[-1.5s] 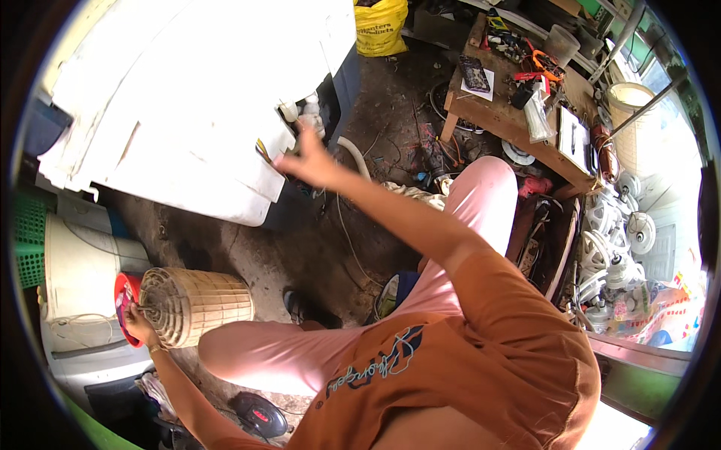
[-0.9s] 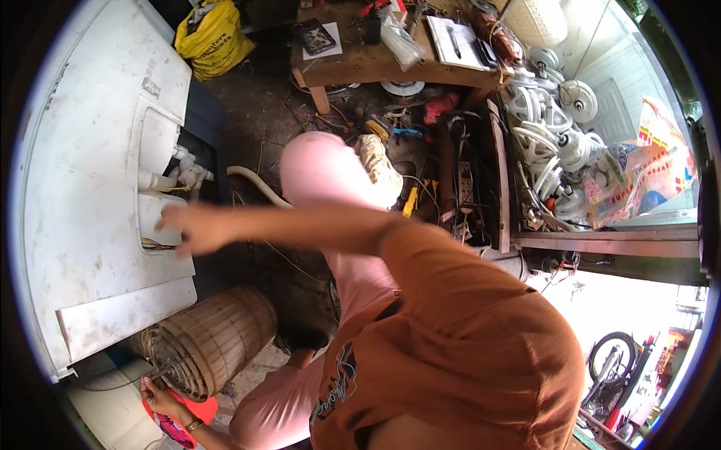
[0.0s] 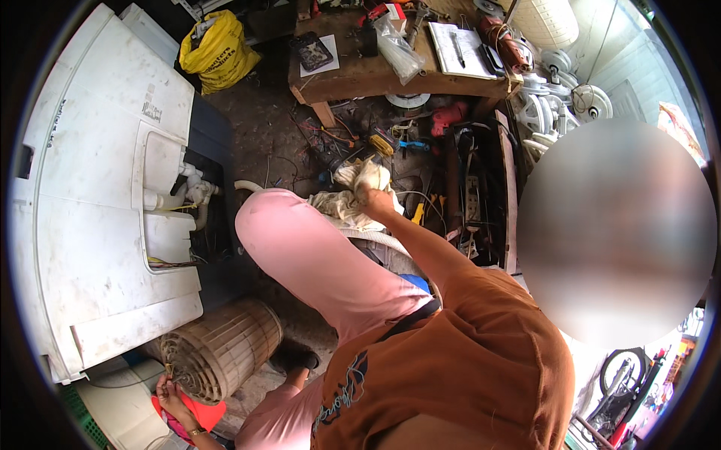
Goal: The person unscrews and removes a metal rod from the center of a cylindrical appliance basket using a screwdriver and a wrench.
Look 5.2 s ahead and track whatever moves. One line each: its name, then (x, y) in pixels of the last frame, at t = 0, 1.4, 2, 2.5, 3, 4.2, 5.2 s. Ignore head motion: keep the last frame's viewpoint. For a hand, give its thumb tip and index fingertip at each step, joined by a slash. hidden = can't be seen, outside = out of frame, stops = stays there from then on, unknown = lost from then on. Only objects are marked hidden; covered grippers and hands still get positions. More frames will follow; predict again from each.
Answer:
beige cylindrical spin basket with metal shaft: (221, 349) (221, 349) (221, 349) (221, 349) (221, 349) (221, 349) (243, 333)
thin yellowish wire: (168, 367) (200, 345) (156, 340) (155, 341) (166, 358) hidden hidden
blue-handled scissors: hidden hidden (217, 189) (211, 375) (206, 398) (324, 117) (411, 191)
dirty cream rag: (358, 193) hidden hidden hidden hidden (434, 225) (434, 225)
left hand: (167, 380)/(162, 375) (195, 365)/(198, 360) (168, 348)/(174, 345) (169, 358)/(165, 348) (173, 370)/(166, 362) (189, 397)/(181, 392) (196, 372)/(203, 357)
right hand: (359, 210)/(364, 189) (334, 179)/(339, 180) (244, 163)/(230, 149) (239, 370)/(223, 349) (196, 370)/(207, 392) (329, 132)/(324, 116) (382, 212)/(383, 205)

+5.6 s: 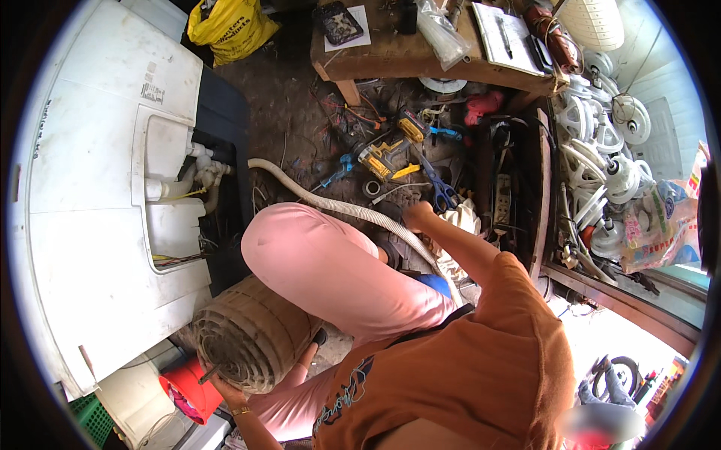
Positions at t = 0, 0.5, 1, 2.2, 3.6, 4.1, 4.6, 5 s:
beige cylindrical spin basket with metal shaft: (257, 334) (254, 312) (257, 280) (244, 264) (253, 251) (253, 264) (217, 271) (215, 277)
dirty cream rag: (460, 236) (460, 236) (460, 236) (460, 236) hidden hidden (494, 340) (487, 308)
left hand: (206, 365)/(202, 348) (199, 344)/(190, 330) (177, 286)/(180, 274) (168, 261)/(171, 248) (178, 272)/(182, 266) (183, 286)/(187, 281) (171, 276)/(176, 269) (171, 276)/(176, 270)
right hand: (413, 225)/(411, 221) (367, 238)/(360, 224) (413, 228)/(412, 221) (409, 172)/(420, 155) (413, 246)/(413, 229) (445, 262)/(445, 248) (480, 329)/(483, 320) (468, 303)/(473, 283)

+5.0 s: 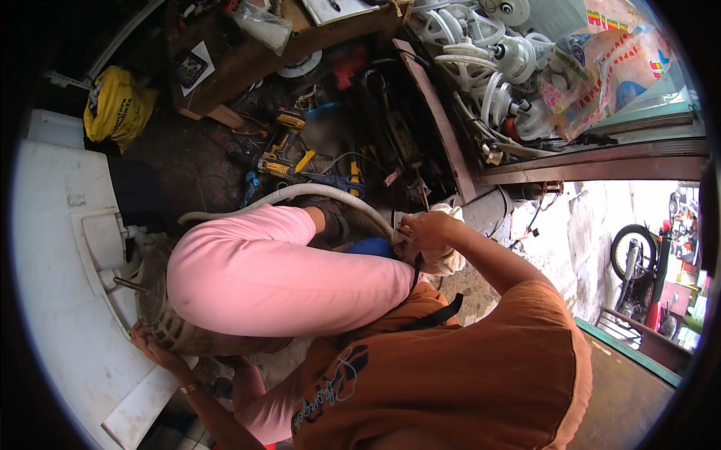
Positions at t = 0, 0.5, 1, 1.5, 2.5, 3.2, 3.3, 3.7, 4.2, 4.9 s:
beige cylindrical spin basket with metal shaft: (175, 321) (182, 316) (196, 309) (199, 298) (201, 311) (194, 319) (186, 300) (206, 296) (203, 285) (219, 288)
dirty cream rag: (434, 242) (334, 190) (346, 173) (371, 167) stops
clear bag of white cable ties: (264, 26) (264, 26) (264, 26) (264, 26) outside stops
left hand: (148, 338)/(151, 331) (151, 342)/(153, 335) (153, 342)/(155, 335) (160, 342)/(163, 339) (179, 370)/(182, 364) (188, 368)/(182, 358) (180, 326)/(174, 315) (184, 221)/(178, 224) (174, 286)/(162, 277) (155, 298)/(150, 285)
right hand: (413, 246)/(411, 226) (321, 187)/(310, 162) (350, 164)/(343, 155) (342, 162)/(346, 158) outside (236, 131)/(229, 129) (207, 143)/(202, 138) (194, 154)/(212, 145) (187, 229)/(179, 210) (165, 252)/(158, 239)

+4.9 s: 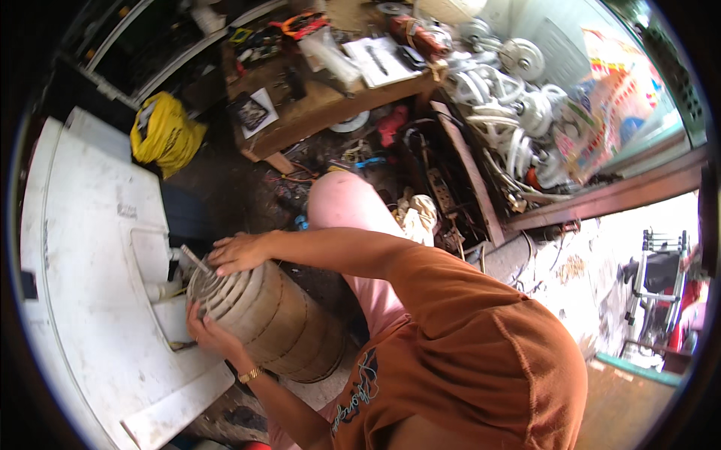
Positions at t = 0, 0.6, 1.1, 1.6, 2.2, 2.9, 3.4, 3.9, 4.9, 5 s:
beige cylindrical spin basket with metal shaft: (268, 317) (266, 317) (263, 321) (260, 324) (250, 312) (249, 312) (245, 296) (230, 301) (244, 328) (246, 327)
dirty cream rag: (417, 219) (417, 219) (402, 236) (390, 251) (402, 238) (402, 238) (402, 238) hidden hidden hidden
clear bag of white cable ties: (329, 56) (329, 56) (329, 56) (329, 56) (329, 56) (314, 49) (328, 57) stops
left hand: (204, 317)/(198, 305) (195, 327)/(189, 312) (189, 332)/(184, 320) (191, 340)/(187, 327) (197, 335)/(193, 322) (198, 335)/(195, 327) (191, 321)/(192, 312) (199, 327)/(194, 323) (210, 323)/(206, 320) (211, 322)/(207, 319)
right hand: (220, 277)/(210, 265) (214, 231)/(213, 226) (396, 246)/(394, 240) (396, 219)/(393, 208) (439, 204)/(433, 182) (307, 60)/(324, 32) (347, 25)/(351, 24) (343, 31)/(353, 32) (194, 233)/(196, 231) (198, 236)/(200, 234)

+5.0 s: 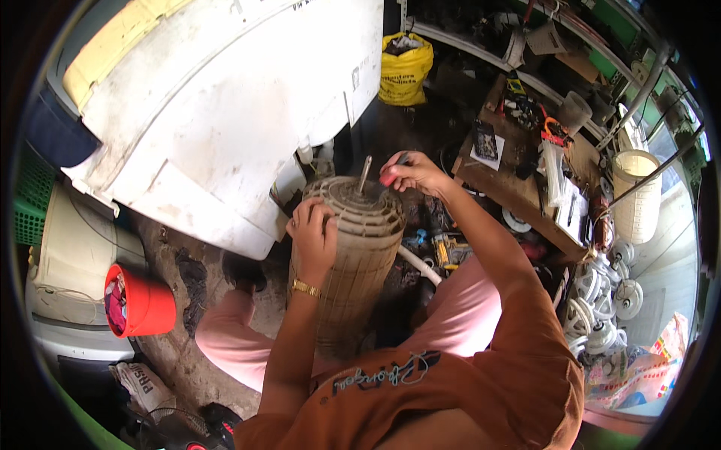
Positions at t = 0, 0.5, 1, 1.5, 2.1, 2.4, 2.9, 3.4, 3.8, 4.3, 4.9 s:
beige cylindrical spin basket with metal shaft: (351, 256) (353, 255) (354, 250) (355, 248) (360, 247) (361, 249) (368, 248) (374, 248) (378, 253) (386, 254) (386, 256)
small red-handled brush: (391, 174) (386, 167) (410, 159) (424, 167) (419, 163) (402, 170) (390, 146) (396, 161) (392, 153) (407, 156) (394, 154)
left hand: (331, 220)/(330, 214) (333, 217)/(331, 212) (340, 196)/(338, 193) (341, 190)/(339, 186) (347, 189)/(346, 185) (355, 191)/(353, 188) (371, 190)/(369, 186) (382, 197)/(379, 193) (386, 205)/(384, 201) (394, 210)/(393, 206) (393, 216)/(392, 211)
right hand: (391, 164)/(391, 164) (385, 155)/(386, 156) (406, 153)/(409, 151) (414, 160)/(418, 160) (417, 156)/(420, 158) (399, 153)/(405, 153) (383, 143)/(389, 140) (387, 155)/(391, 151) (388, 155)/(391, 150) stops

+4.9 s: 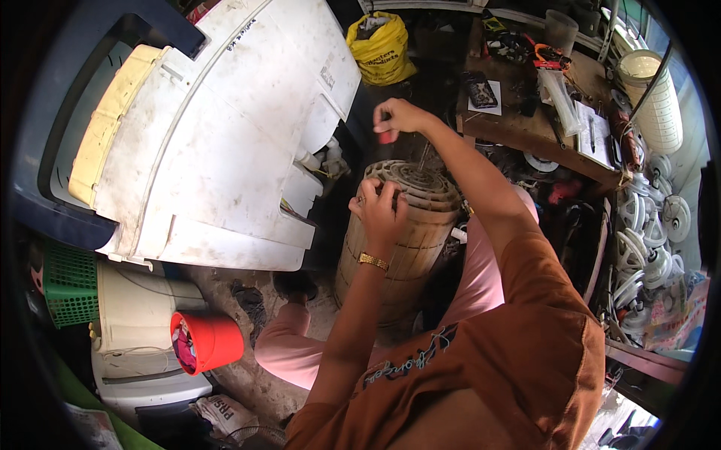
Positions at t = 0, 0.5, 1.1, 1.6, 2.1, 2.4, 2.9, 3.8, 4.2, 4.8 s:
beige cylindrical spin basket with metal shaft: (403, 236) (398, 239) (396, 238) (386, 237) (383, 241) (384, 236) (383, 237) (381, 240) (383, 237) (390, 235)
small red-handled brush: (386, 135) (416, 129) (435, 162) (424, 135) (416, 136) (421, 137) (438, 140) (416, 158) (424, 131) hidden
left hand: (399, 195)/(397, 191) (393, 200)/(391, 194) (389, 193)/(386, 188) (367, 192)/(365, 188) (367, 197)/(364, 193) (360, 194)/(359, 190) (358, 192)/(356, 188) (356, 196)/(354, 192) (363, 193)/(361, 189) (374, 191)/(371, 187)
right hand: (381, 134)/(383, 127) (412, 134)/(412, 126) (415, 153)/(418, 149) (412, 143)/(416, 138) (407, 140)/(411, 137) (409, 135)/(413, 132) (422, 138)/(426, 132) (413, 143)/(417, 142) (419, 130)/(422, 128) (381, 137)/(380, 130)

